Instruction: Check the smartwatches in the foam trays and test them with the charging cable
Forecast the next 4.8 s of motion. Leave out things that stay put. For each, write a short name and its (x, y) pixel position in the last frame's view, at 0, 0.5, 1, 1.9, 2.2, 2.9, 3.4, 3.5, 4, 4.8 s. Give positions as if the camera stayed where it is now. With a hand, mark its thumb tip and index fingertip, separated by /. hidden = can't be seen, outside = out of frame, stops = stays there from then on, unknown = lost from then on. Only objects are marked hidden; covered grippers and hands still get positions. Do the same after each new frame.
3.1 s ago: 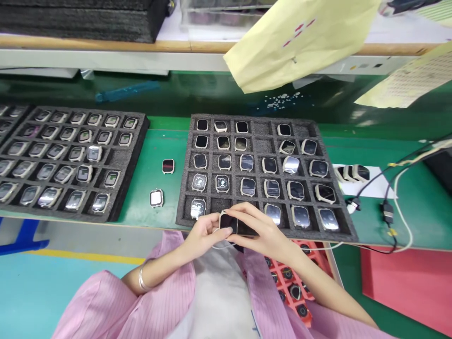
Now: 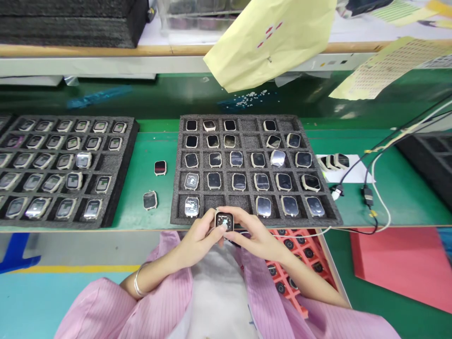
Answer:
silver smartwatch: (224, 221) (227, 225) (226, 225) (223, 217) (224, 221) (235, 223) (239, 205) stops
silver smartwatch: (263, 205) (263, 205) (263, 205) (263, 205) (263, 205) (263, 205) (263, 207) (265, 208) (264, 211) (242, 216)
black charging puck with white cable: hidden hidden hidden hidden hidden hidden (220, 217) (222, 215) (246, 207) hidden
left hand: (226, 225)/(226, 223) (227, 230)/(223, 241) (227, 229)/(218, 248) (223, 214)/(225, 241) (227, 224)/(220, 243) (241, 230)/(238, 232) (222, 218)/(225, 226) (227, 214)/(229, 215) (257, 228)/(255, 212) (250, 219)/(245, 220)
right hand: (226, 232)/(218, 207) (230, 236)/(222, 210) (229, 237)/(223, 210) (231, 213)/(219, 204) (231, 232)/(220, 206) (234, 234)/(228, 215) (254, 212)/(248, 198) (265, 211)/(259, 201) (262, 218)/(260, 201) (244, 224)/(238, 208)

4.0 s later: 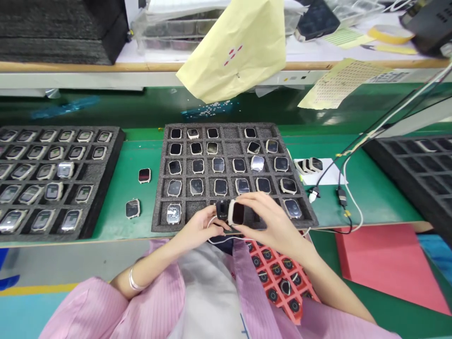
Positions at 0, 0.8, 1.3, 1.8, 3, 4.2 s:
silver smartwatch: (237, 213) (217, 219) (222, 223) (247, 212) hidden (247, 207)
silver smartwatch: (265, 207) (265, 207) (265, 207) hidden (233, 218) (230, 223)
black charging puck with white cable: (222, 210) hidden hidden (224, 220) hidden hidden
left hand: (231, 229)/(231, 214) (224, 221)/(222, 222) (228, 227)/(225, 225) (233, 231)/(233, 220) (243, 226)/(235, 230) (240, 226)/(235, 229)
right hand: (237, 220)/(234, 204) (221, 227)/(214, 211) (224, 233)/(218, 212) (249, 216)/(245, 201) (234, 225)/(226, 208) (230, 229)/(224, 215)

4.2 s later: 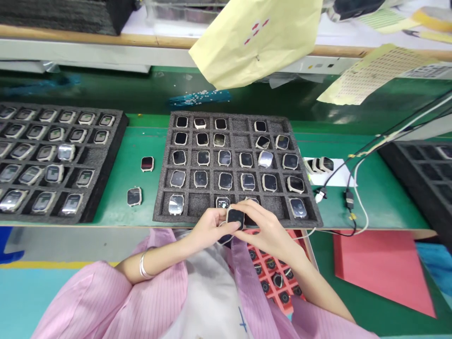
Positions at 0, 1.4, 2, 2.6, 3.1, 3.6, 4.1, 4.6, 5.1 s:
silver smartwatch: (235, 218) (237, 224) (237, 221) (246, 220) (279, 208) stops
silver smartwatch: (298, 207) (298, 207) (298, 207) (298, 207) (304, 213) (310, 214) (256, 218) (253, 222) (253, 223)
black charging puck with white cable: hidden hidden hidden (228, 220) (256, 218) (252, 218) hidden hidden hidden
left hand: (247, 222)/(239, 225) (245, 229)/(247, 233) (248, 228)/(243, 228) (240, 233)/(241, 220) (269, 230)/(260, 230) (264, 238)/(259, 227) (265, 233)/(257, 226) (262, 228)/(253, 229) (262, 229)/(253, 230)
right hand: (234, 224)/(230, 210) (246, 227)/(234, 213) (239, 237)/(234, 209) (240, 232)/(242, 207) (304, 220)/(293, 206) (303, 221)/(304, 205) (255, 227)/(248, 207) (252, 230)/(245, 209) (251, 232)/(245, 210)

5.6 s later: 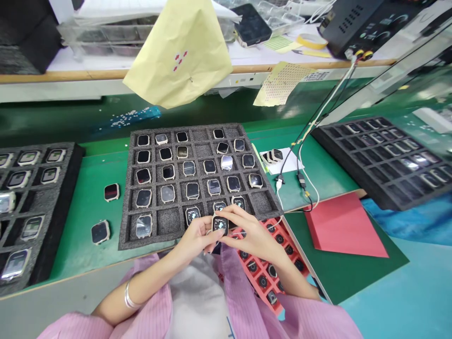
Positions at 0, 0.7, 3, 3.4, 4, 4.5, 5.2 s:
silver smartwatch: (220, 226) (220, 225) (261, 196) stops
silver smartwatch: (100, 232) (100, 232) hidden (96, 233) (64, 227) (55, 231) (86, 234)
smartwatch with dark reddish screen: (112, 192) (112, 192) (112, 192) (112, 193) (113, 187) (115, 189) (121, 200)
right hand: (221, 234)/(213, 214) (221, 235)/(214, 213) (177, 184)/(176, 177) (108, 198)/(108, 193) (102, 197)/(104, 183) (108, 195)/(92, 182) (110, 210)/(85, 193)

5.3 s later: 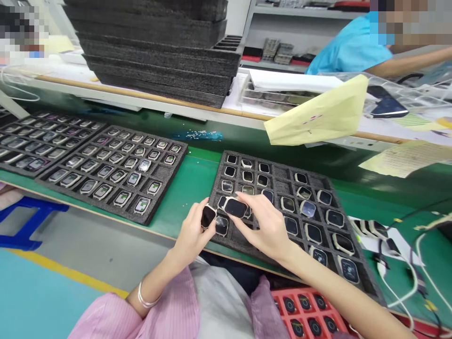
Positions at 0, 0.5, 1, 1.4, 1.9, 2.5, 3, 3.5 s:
silver smartwatch: (208, 217) (219, 223) (228, 226) (216, 216) (218, 73) (270, 135) (251, 91) outside
smartwatch with dark reddish screen: (236, 207) (258, 220) (284, 226) (300, 214) (345, 179) (317, 139) (283, 75) outside
left hand: (213, 219)/(210, 199) (223, 228)/(225, 208) (231, 229)/(235, 209) (220, 220)/(220, 199) (222, 85)/(224, 57) (284, 152)/(271, 119) (242, 84)/(245, 28) unknown
right hand: (235, 212)/(235, 193) (252, 221)/(257, 202) (272, 225)/(275, 206) (286, 215)/(289, 199) (320, 183)/(328, 166) (290, 141)/(289, 142) (258, 81)/(260, 91) outside

